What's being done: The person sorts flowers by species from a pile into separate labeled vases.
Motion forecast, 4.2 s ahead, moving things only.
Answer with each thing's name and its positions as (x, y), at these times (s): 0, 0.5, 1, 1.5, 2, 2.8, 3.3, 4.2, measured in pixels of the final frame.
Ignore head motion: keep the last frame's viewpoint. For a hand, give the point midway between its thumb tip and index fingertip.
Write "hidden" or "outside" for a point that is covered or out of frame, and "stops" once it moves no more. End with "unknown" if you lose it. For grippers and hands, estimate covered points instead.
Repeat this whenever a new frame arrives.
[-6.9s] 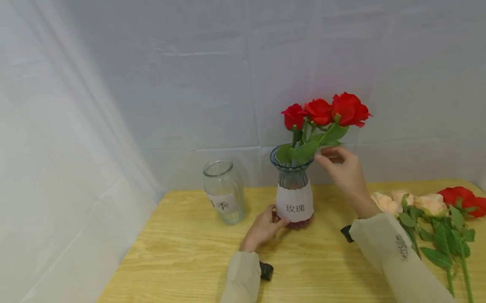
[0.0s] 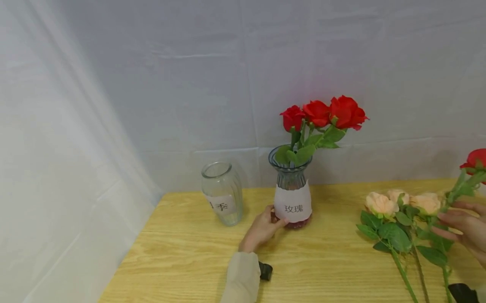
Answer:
red rose: (460, 187) (458, 185) (446, 178) (440, 176) (432, 167) (427, 155) (419, 147) (405, 132)
right hand: (434, 202) (422, 194) (405, 192) (401, 188) (391, 175) (375, 164) (368, 156) (343, 145)

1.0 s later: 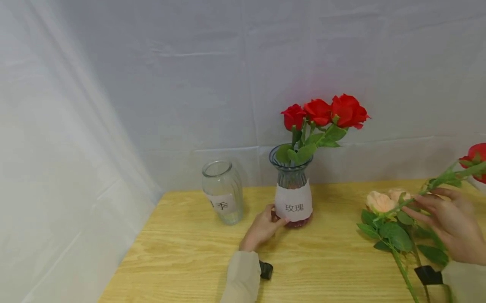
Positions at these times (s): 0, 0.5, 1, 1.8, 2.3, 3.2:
red rose: (448, 178) (442, 175) (434, 166) (429, 155) (421, 146) (407, 131)
right hand: (407, 191) (403, 187) (393, 174) (377, 163) (369, 155) (344, 144)

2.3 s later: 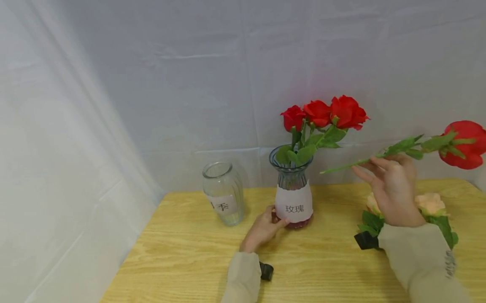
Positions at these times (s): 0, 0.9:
red rose: (421, 146) (407, 131)
right hand: (369, 156) (344, 145)

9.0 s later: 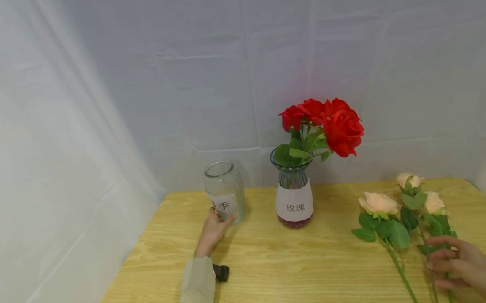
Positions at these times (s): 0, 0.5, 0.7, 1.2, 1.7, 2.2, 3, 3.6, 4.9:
peach rose: hidden hidden (431, 196) (430, 190) (421, 185) (419, 183) (411, 178) (403, 179) (382, 179)

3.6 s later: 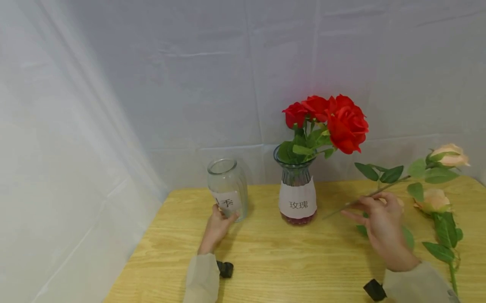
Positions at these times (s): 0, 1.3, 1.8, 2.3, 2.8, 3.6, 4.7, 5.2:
peach rose: (409, 177) (387, 177) (381, 181) (368, 186) (356, 183) (332, 179) (307, 146) (284, 128)
right hand: (353, 194) (323, 190) (310, 193) (295, 200) (284, 197) (260, 187) (245, 159) (237, 155)

